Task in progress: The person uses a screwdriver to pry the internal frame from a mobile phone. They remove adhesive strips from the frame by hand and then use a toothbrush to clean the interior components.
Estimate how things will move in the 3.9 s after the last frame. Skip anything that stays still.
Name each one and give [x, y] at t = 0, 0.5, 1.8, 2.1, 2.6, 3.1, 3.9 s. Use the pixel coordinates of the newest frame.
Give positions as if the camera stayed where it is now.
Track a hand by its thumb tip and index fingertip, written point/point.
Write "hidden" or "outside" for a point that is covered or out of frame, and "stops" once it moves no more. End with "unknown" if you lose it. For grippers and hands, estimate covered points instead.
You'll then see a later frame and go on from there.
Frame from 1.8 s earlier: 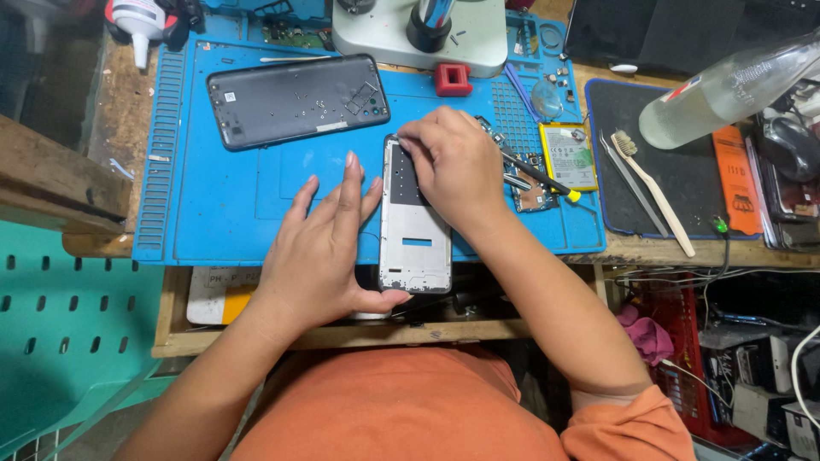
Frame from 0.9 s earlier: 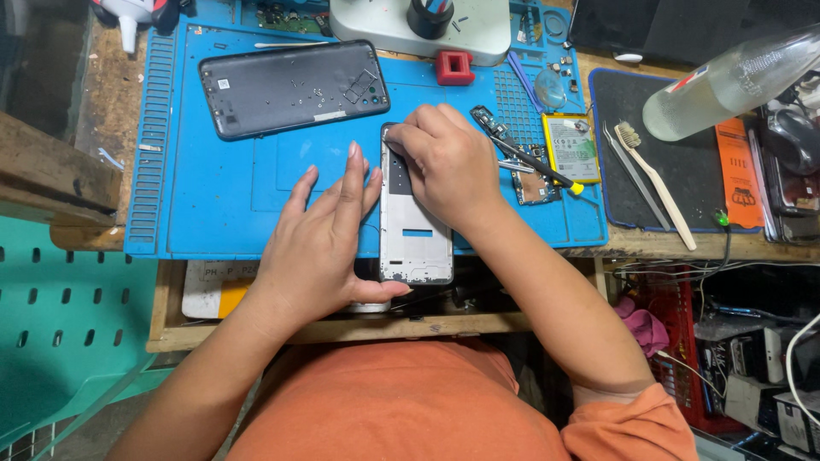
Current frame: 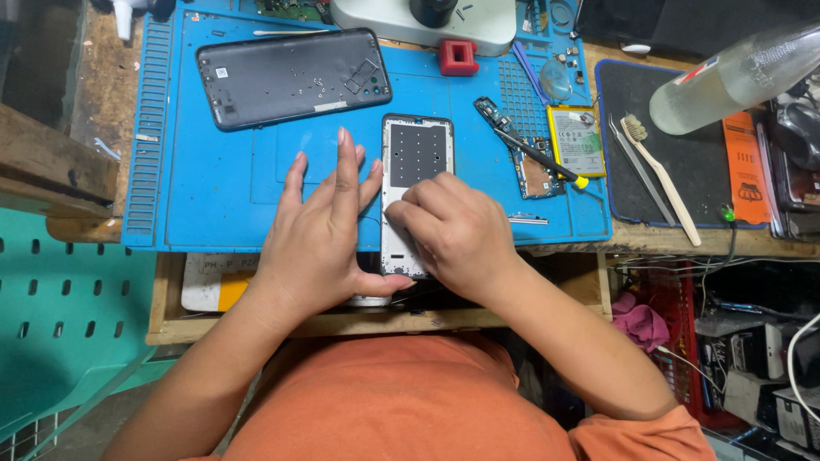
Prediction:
thin silver metal screwdriver: [515, 219] [529, 197] [522, 177] [520, 177] [519, 183] [520, 160] [549, 182]
left hand: [411, 289]/[337, 132] [408, 285]/[342, 133] [408, 279]/[364, 142] [408, 279]/[365, 141] [407, 280]/[368, 148] [405, 278]/[364, 145] [406, 278]/[347, 133]
right hand: [409, 228]/[393, 214] [406, 180]/[403, 170] [407, 175]/[405, 169] [406, 139]/[409, 132] [404, 178]/[401, 170] [408, 141]/[406, 134] [425, 160]/[421, 152]

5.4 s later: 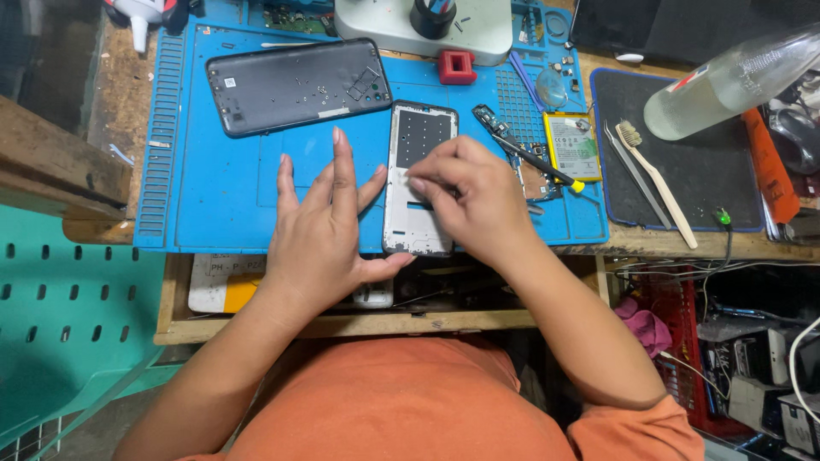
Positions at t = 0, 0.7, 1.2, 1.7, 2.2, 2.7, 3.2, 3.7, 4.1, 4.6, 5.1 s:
thin silver metal screwdriver: [530, 209] [515, 194] [514, 193] [515, 191] [514, 195] [515, 230] [531, 221] [522, 239] [517, 243] [512, 240] [525, 234]
left hand: [412, 265]/[340, 137] [413, 257]/[342, 135] [413, 258]/[342, 136] [412, 258]/[338, 135] [413, 258]/[339, 136] [407, 260]/[353, 139] [411, 258]/[370, 150] [398, 263]/[381, 160] [407, 255]/[382, 162] stops
right hand: [417, 186]/[414, 176] [403, 158]/[404, 149] [404, 159]/[405, 151] [404, 162]/[406, 156] [406, 166]/[404, 159] [407, 232]/[399, 219] [410, 207]/[409, 191] [409, 249]/[395, 234] [404, 229]/[399, 219] [405, 240]/[395, 228] [418, 234]/[402, 217]

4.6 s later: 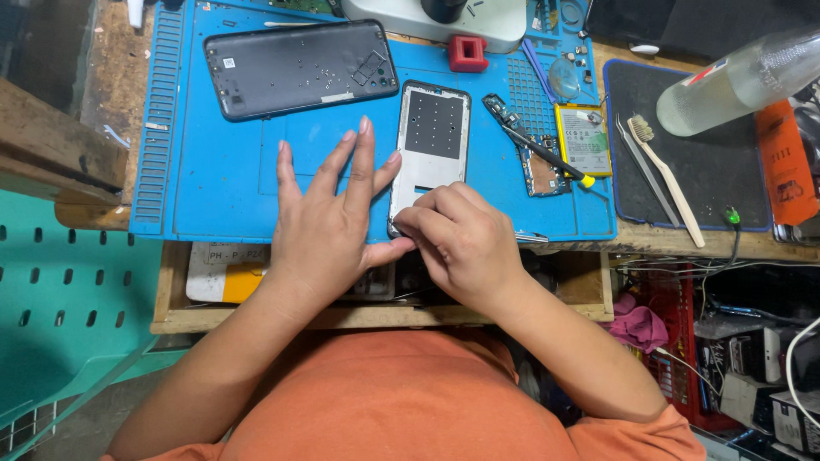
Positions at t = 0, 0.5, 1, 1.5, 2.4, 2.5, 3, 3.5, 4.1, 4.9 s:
thin silver metal screwdriver: [523, 237] [537, 231] [530, 231] [531, 190] [533, 237] [531, 237] [530, 241] [526, 223] [502, 150] hidden
left hand: [408, 249]/[398, 154] [413, 251]/[394, 156] [408, 251]/[396, 156] [410, 252]/[397, 153] [409, 248]/[397, 154] [407, 248]/[397, 154] [407, 250]/[398, 155] [404, 250]/[399, 157] [405, 252]/[400, 157] [445, 241]/[397, 116]
right hand: [412, 234]/[402, 221] [425, 228]/[410, 210] [412, 235]/[402, 221] [412, 231]/[409, 220] [411, 230]/[406, 220] [408, 231]/[405, 221] [406, 227]/[406, 218] [413, 240]/[404, 231] [424, 238]/[406, 234] [552, 259]/[536, 220]

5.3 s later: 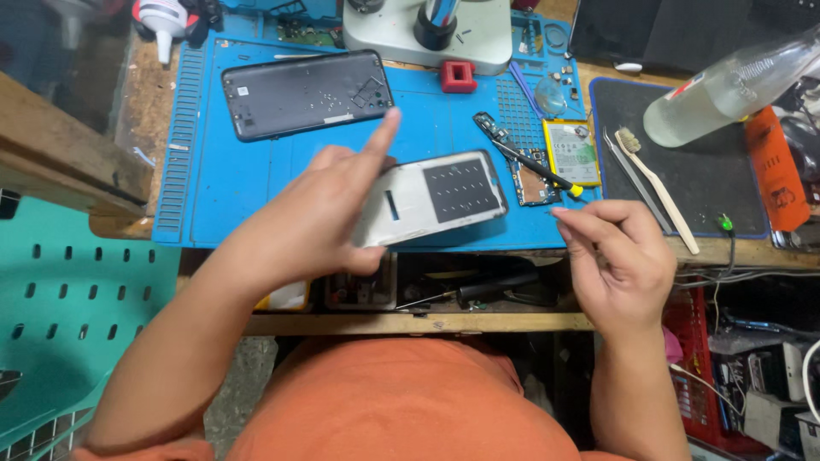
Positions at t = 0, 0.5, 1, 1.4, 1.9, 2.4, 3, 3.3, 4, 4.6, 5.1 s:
thin silver metal screwdriver: hidden [539, 215] [493, 208] [482, 210] [481, 209] [482, 195] [478, 213] [478, 209] [482, 217] [481, 213] [477, 213]
left hand: [372, 257]/[386, 117] [375, 256]/[336, 112] [372, 252]/[322, 111] [372, 248]/[315, 107] stops
right hand: [562, 224]/[563, 208] [417, 186]/[428, 186] [379, 185]/[365, 160] [375, 183]/[371, 172] [374, 182]/[370, 173] [376, 196]/[366, 186] [371, 183]/[367, 174] [366, 186]/[362, 177] [377, 229]/[364, 222] [369, 181]/[370, 174] [367, 180]/[365, 172]

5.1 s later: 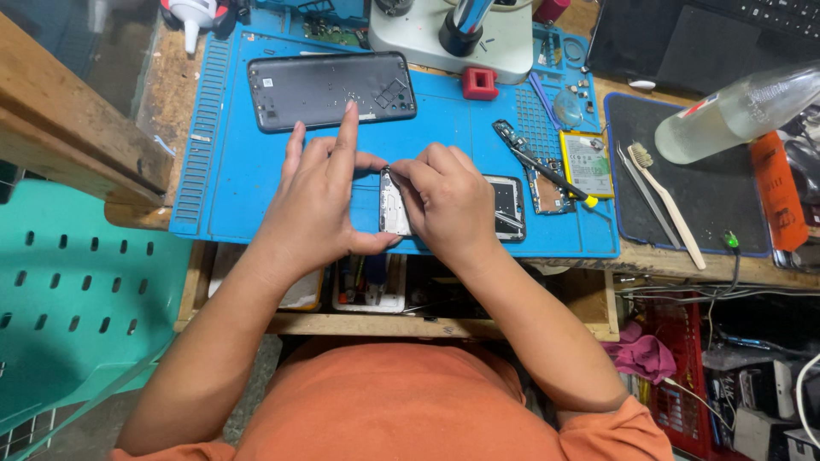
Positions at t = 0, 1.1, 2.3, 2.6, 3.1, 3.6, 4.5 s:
thin silver metal screwdriver: [505, 219] [507, 203] [508, 221] [498, 185] [499, 184] [496, 164] [508, 210]
left hand: [394, 242]/[346, 104] [389, 249]/[353, 110] [388, 185]/[387, 132] stops
right hand: [396, 179]/[395, 171] [404, 234]/[390, 226] [400, 227]/[388, 215] [410, 221]/[388, 220] [404, 220]/[389, 210] [416, 221]/[391, 222] [397, 222]/[393, 211]

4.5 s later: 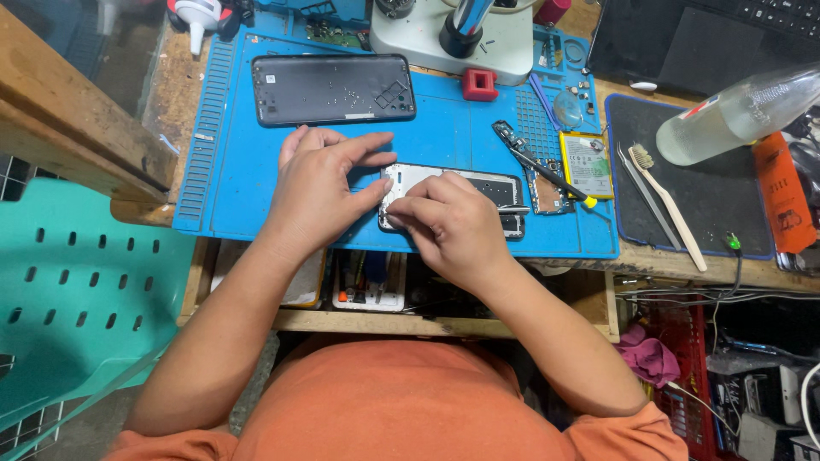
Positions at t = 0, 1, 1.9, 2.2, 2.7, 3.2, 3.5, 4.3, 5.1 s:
thin silver metal screwdriver: [507, 210] [501, 185] [495, 135] [509, 138] [556, 196] [579, 203] [593, 207] [585, 223] [541, 187]
left hand: [388, 182]/[389, 136] [388, 185]/[389, 138] [390, 186]/[391, 137] [389, 186]/[391, 137] [413, 216]/[412, 186] [370, 248]/[397, 229] [375, 256]/[389, 229] [452, 294]/[430, 190] [434, 280]/[421, 178]
right hand: [397, 222]/[393, 211] [416, 227]/[392, 221] [437, 231]/[407, 228] [447, 233]/[422, 228] [452, 217]/[438, 201] [464, 242]/[470, 177] [458, 242]/[470, 159] [465, 162]/[484, 135] [443, 127]/[443, 122]

